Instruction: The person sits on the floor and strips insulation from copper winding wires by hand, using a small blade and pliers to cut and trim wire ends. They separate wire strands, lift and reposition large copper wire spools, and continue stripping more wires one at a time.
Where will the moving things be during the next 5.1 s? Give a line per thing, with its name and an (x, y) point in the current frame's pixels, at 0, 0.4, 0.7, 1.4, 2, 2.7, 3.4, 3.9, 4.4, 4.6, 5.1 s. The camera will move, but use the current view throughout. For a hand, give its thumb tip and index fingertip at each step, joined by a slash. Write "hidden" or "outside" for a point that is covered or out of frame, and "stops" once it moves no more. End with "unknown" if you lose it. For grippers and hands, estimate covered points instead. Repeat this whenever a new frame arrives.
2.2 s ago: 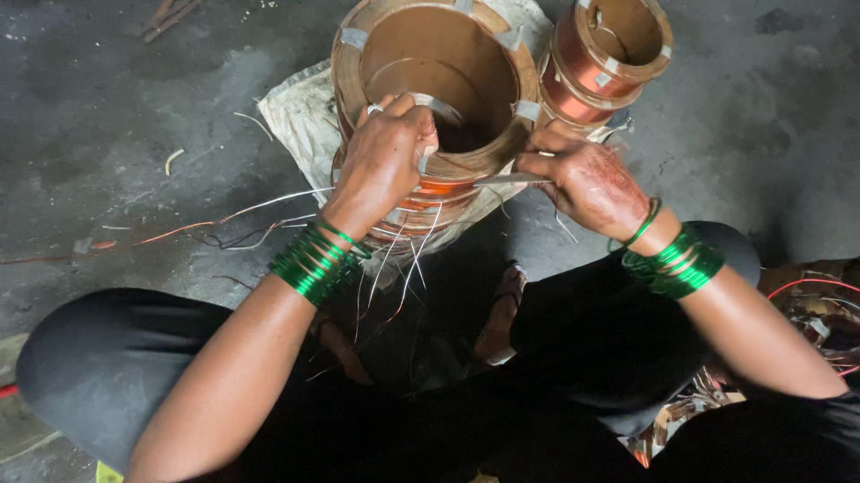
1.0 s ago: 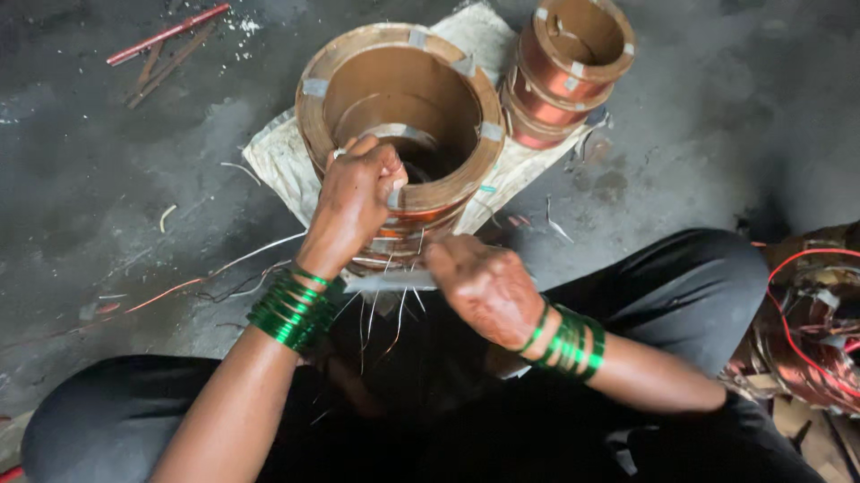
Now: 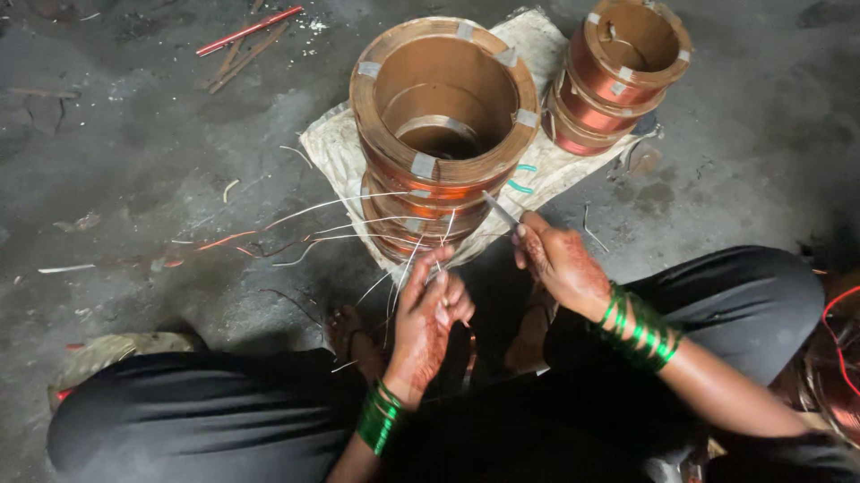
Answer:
small steel knife: (511, 219) (452, 236) (453, 215) (468, 197) (456, 255) (468, 226) (458, 246) (495, 230) (495, 239) stops
copper winding wire end: (438, 241) (434, 233) (437, 242) (449, 251) (441, 257) (449, 266) (428, 217) (459, 209) (457, 206) stops
left hand: (445, 272)/(453, 252) (439, 305)/(442, 275) (449, 334)/(440, 299) (440, 364)/(446, 307) (428, 358)/(441, 312) (456, 347)/(462, 310) (397, 167)/(399, 156) (402, 177)/(407, 169) (408, 188)/(405, 179) (407, 186)/(405, 176) (418, 192)/(420, 169)
right hand: (526, 233)/(526, 245) (481, 240)/(475, 231) (488, 225)/(477, 214) (497, 212)/(491, 201) (491, 237)/(486, 233) (455, 247)/(457, 229) (449, 268)/(423, 248) (473, 245)/(461, 256) (473, 251)/(460, 260) (472, 253)/(460, 262) (470, 244)/(458, 253)

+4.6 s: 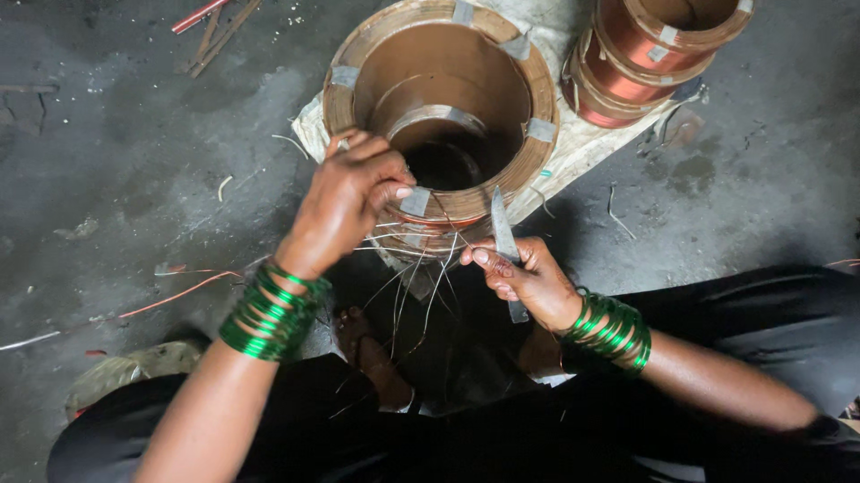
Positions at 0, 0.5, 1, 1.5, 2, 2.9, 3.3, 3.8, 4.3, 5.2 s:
small steel knife: (505, 241) (505, 241) (489, 271) (498, 226) (503, 206) (518, 258) (497, 240) (479, 232) (470, 204) (466, 255)
copper winding wire end: (456, 235) (453, 233) (461, 274) (451, 291) (451, 291) (451, 291) (467, 278) (447, 261) stops
left hand: (406, 193)/(402, 183) (418, 202)/(418, 176) (467, 268)/(430, 173) (490, 275)/(439, 161) (470, 273)/(445, 161) (467, 254)/(448, 224) (485, 290)/(486, 252) (463, 310)/(465, 277) (455, 311)/(462, 281) (453, 313)/(464, 291)
right hand: (482, 260)/(469, 267) (479, 248)/(467, 257) (464, 289)/(451, 291) (527, 236)/(530, 229) (544, 227)/(529, 210) (507, 283)/(514, 252) (534, 255)/(518, 244) (517, 246)/(502, 226) (512, 237)/(500, 221) (506, 245)/(490, 229)

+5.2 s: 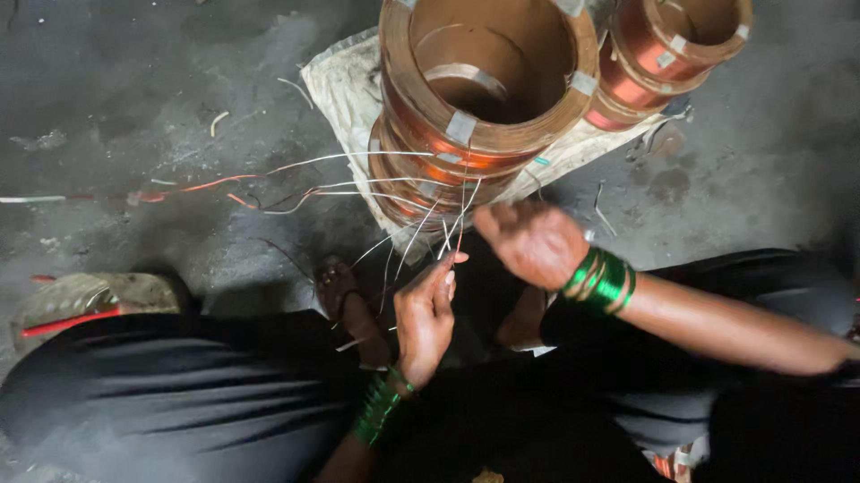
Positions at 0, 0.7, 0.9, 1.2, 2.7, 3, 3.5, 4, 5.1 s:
small steel knife: (468, 217) (452, 238) (479, 169) (467, 176) (489, 131) (487, 166) (480, 198) (483, 195) (475, 196)
left hand: (446, 274)/(459, 254) (442, 275)/(454, 262) (442, 275)/(453, 263) (438, 278)/(451, 270) (448, 277)/(462, 277) (456, 272)/(471, 272) (456, 266)/(472, 262) (452, 268)/(468, 265) (450, 271)/(465, 270)
right hand: (508, 212)/(495, 194) (493, 231)/(480, 213) (502, 212)/(494, 192) (500, 212)/(498, 208) (482, 160)/(502, 120) (524, 193)/(513, 176) (528, 201)/(521, 194) (524, 206)/(512, 190) (506, 224)/(501, 215)

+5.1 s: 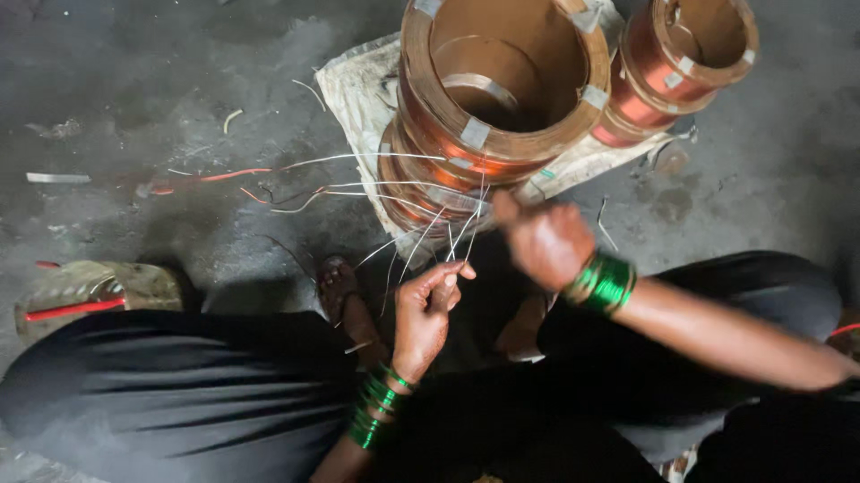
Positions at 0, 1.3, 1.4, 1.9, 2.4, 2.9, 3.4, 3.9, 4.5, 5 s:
small steel knife: (481, 204) (474, 198) (474, 194) (490, 133) (470, 108) (466, 116) (495, 160) (497, 173) (500, 196) (505, 197)
copper winding wire end: (480, 208) (468, 212) (467, 210) (472, 212) (440, 212) (448, 215) (462, 209) (473, 206) stops
left hand: (453, 277)/(468, 277) (450, 278)/(461, 288) (452, 279)/(461, 288) (449, 279)/(464, 277) (357, 199)/(396, 180) (414, 311)/(435, 275) (427, 312)/(438, 260) (434, 311)/(449, 259) (436, 305)/(460, 261) (435, 298)/(447, 261)
right hand: (510, 234)/(506, 224) (513, 213)/(500, 190) (515, 209)/(504, 188) (486, 176)/(499, 124) (460, 164)/(477, 128) (458, 166)/(483, 124) (522, 197)/(514, 184) (530, 205)/(524, 194) (536, 213)/(528, 197) (533, 247)/(525, 227)

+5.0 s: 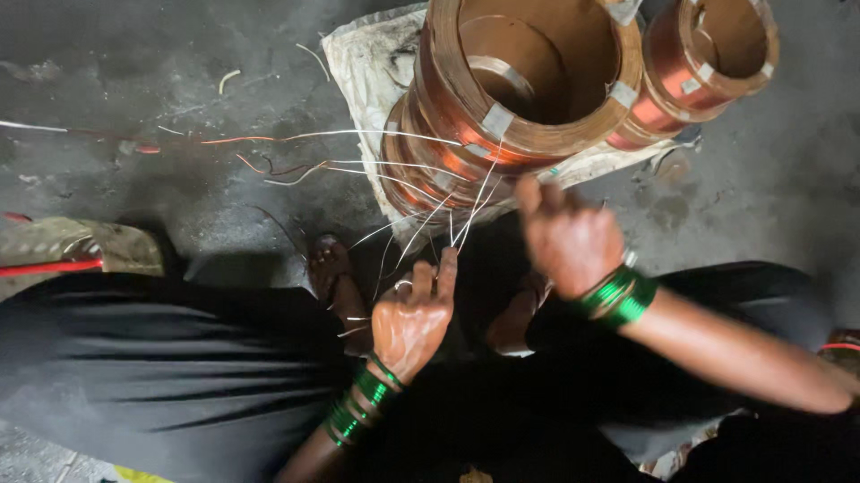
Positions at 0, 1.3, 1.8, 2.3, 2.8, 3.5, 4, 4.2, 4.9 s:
small steel knife: (508, 188) (542, 166) (518, 232) (516, 107) (466, 100) (467, 210) (491, 183) (486, 185) (499, 165)
copper winding wire end: (477, 199) (515, 190) (504, 193) (482, 186) (403, 175) (472, 208) (479, 203) stops
left hand: (428, 284)/(443, 248) (517, 251)/(506, 244) (479, 267)/(476, 264) (441, 277)/(444, 258) (340, 227)/(352, 202) (451, 277)/(454, 283) (452, 279)/(462, 281) (453, 280)/(464, 279) (439, 274)/(452, 280)
right hand: (531, 241)/(525, 220) (583, 182)/(593, 176) (564, 220)/(541, 210) (526, 135)/(539, 128) (456, 143)/(482, 110) (514, 207)/(505, 191) (521, 187)/(543, 203) (534, 193)/(533, 186) (528, 206)/(524, 189)

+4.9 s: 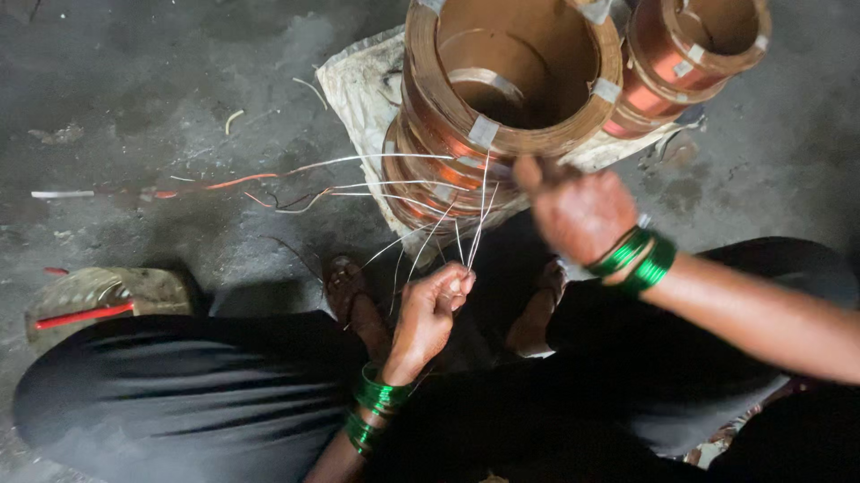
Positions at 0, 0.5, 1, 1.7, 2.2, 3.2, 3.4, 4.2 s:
small steel knife: (500, 170) (461, 125) (420, 103) (472, 180) (478, 187) (477, 169) (451, 232) (656, 137)
copper winding wire end: (482, 208) (462, 213) (393, 208) (450, 214) (457, 208) (444, 220) (439, 220) (344, 216)
left hand: (453, 283)/(466, 288) (442, 289)/(449, 276) (345, 274)/(374, 235) (423, 305)/(436, 261) (426, 307)/(443, 260) (430, 285)/(434, 294) (429, 282)/(439, 293) (346, 247)/(354, 242)
right hand: (533, 207)/(528, 191) (461, 154)/(471, 118) (429, 158)/(433, 126) (511, 201)/(504, 194) (524, 191)/(517, 181) (507, 212)/(497, 197) (488, 233)/(478, 220) (676, 92)/(643, 114)

